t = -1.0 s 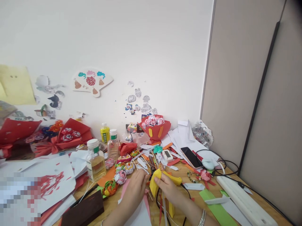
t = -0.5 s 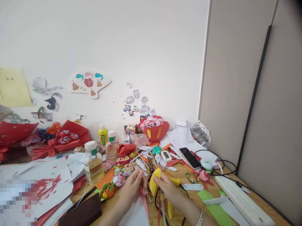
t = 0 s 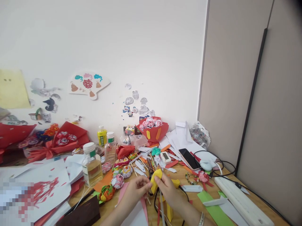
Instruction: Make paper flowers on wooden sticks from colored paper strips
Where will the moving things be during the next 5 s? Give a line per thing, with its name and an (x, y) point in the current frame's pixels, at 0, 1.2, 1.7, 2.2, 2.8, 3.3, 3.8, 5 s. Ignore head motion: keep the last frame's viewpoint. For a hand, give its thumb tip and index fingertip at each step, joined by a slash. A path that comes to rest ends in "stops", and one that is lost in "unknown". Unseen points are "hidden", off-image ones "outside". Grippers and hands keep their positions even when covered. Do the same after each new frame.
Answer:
yellow paper strip: (156, 180) (157, 179) (153, 184) (152, 185) (152, 186) (155, 185) (153, 185) hidden
left hand: (155, 183)/(150, 186) (144, 173)/(141, 185) (148, 183)/(149, 190) (147, 184)/(149, 190) (145, 185)/(148, 192) (147, 182)/(145, 188) (150, 183)/(150, 191) unknown
right hand: (154, 175)/(155, 182) (156, 174)/(156, 179) (151, 182)/(153, 189) (150, 184)/(154, 193) (152, 185)/(153, 193) (154, 181)/(157, 188) (153, 183)/(156, 189) unknown

